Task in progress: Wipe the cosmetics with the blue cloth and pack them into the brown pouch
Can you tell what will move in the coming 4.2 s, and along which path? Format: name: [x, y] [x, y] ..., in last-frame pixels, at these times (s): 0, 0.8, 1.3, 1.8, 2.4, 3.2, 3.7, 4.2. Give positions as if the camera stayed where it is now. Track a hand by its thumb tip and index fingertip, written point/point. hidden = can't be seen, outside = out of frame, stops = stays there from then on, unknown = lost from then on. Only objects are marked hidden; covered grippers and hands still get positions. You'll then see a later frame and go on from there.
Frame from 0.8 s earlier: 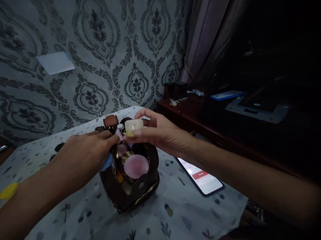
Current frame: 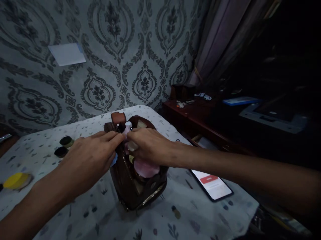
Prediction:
blue cloth: [114, 159] [114, 160] [114, 160] [114, 160] [115, 159] [104, 163] [101, 174] [97, 198]
left hand: [111, 146]/[123, 141] [110, 146]/[122, 139] [112, 145]/[123, 139] [111, 147]/[122, 140] [112, 146]/[122, 141] [105, 153]/[112, 139] [99, 167]/[108, 152] [93, 190]/[102, 181]
right hand: [133, 149]/[131, 145] [131, 141]/[131, 142] [130, 148]/[131, 144] [131, 147]/[137, 150] [133, 147]/[136, 148] [147, 160]/[150, 165] [156, 164]/[153, 174] [149, 176]/[147, 181]

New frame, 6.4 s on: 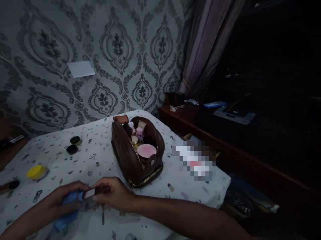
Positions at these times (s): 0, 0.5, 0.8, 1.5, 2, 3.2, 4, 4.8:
blue cloth: [68, 209] [98, 180] [100, 181] [86, 178] [90, 182] [89, 180] [94, 181] [93, 182]
lip gloss tube: [94, 192] [109, 182] [105, 182] [96, 183] [100, 181] [99, 180] [103, 179] [102, 180]
left hand: [80, 199]/[87, 189] [98, 170]/[99, 165] [99, 174]/[102, 171] [86, 171]/[89, 169] [94, 176]/[96, 171] [93, 175]/[95, 173] [95, 176]/[99, 172] [97, 179]/[100, 174]
right hand: [88, 203]/[89, 192] [99, 189]/[101, 186] [98, 189]/[101, 188] [94, 186]/[99, 181] [94, 183]/[100, 181] [96, 188]/[99, 179] [98, 190]/[101, 175] [95, 189]/[101, 182]

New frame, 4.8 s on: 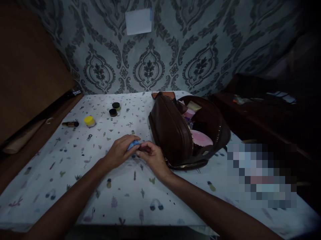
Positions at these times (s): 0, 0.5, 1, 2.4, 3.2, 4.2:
blue cloth: [133, 145] [129, 143] [125, 143] [121, 150] [131, 152] [133, 162]
lip gloss tube: [141, 147] [138, 147] [135, 148] [135, 149] [139, 154] [154, 152]
left hand: [137, 144]/[139, 141] [135, 142]/[136, 138] [133, 143]/[133, 143] [128, 152]/[134, 147] [139, 148]/[142, 141] [143, 152]/[144, 144]
right hand: [135, 152]/[139, 149] [135, 151]/[138, 146] [134, 151]/[138, 147] [136, 151]/[138, 146] [140, 148]/[141, 147] [152, 161]/[158, 142]

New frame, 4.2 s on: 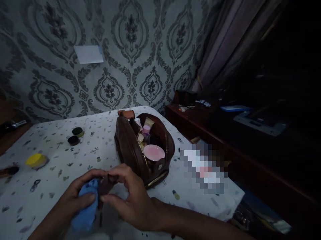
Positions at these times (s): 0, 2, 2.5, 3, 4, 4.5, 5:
blue cloth: [86, 207] hidden [135, 131] [130, 129] [128, 130] [130, 128] [124, 128]
lip gloss tube: [103, 189] hidden [155, 102] [139, 113] [135, 115] [138, 113] hidden
right hand: [101, 201]/[106, 175] [151, 137]/[146, 134] [157, 102]/[157, 99] [140, 109]/[137, 107] [136, 109]/[133, 107] [141, 114]/[137, 113] [141, 118]/[137, 118]

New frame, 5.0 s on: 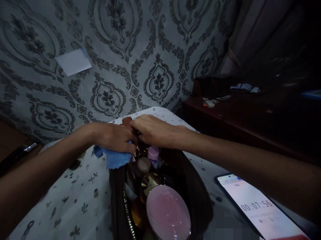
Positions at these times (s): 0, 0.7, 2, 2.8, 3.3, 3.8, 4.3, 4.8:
blue cloth: [114, 157] [113, 162] [111, 164] [94, 175] [92, 204] [76, 197] [76, 164] [73, 166]
left hand: [134, 150]/[134, 151] [133, 148]/[129, 152] [127, 146]/[122, 152] [103, 150]/[104, 146] [97, 197]/[99, 183] [73, 184]/[81, 176] [80, 151]/[77, 147] [79, 153]/[77, 148]
right hand: [141, 136]/[135, 137] [134, 138]/[129, 136] unknown

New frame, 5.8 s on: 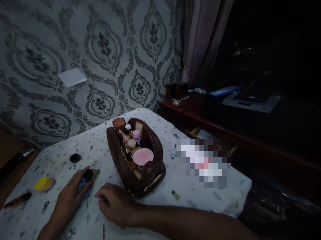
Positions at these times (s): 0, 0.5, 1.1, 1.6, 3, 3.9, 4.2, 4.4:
blue cloth: [84, 187] [90, 210] [89, 208] [90, 206] [91, 210] [88, 211] [83, 213] [82, 206]
green jar with black lid: [90, 175] [98, 197] [99, 199] [101, 193] hidden [98, 198] [93, 198] [88, 195]
left hand: [90, 181]/[88, 167] [91, 192]/[94, 183] [93, 182]/[93, 180] [91, 192]/[93, 181] [93, 202]/[94, 190] [86, 192]/[96, 189] [78, 191]/[91, 191] [78, 195]/[89, 188]
right hand: [101, 204]/[95, 201] [104, 208]/[95, 192] [99, 211]/[94, 192] [97, 209]/[95, 190] unknown

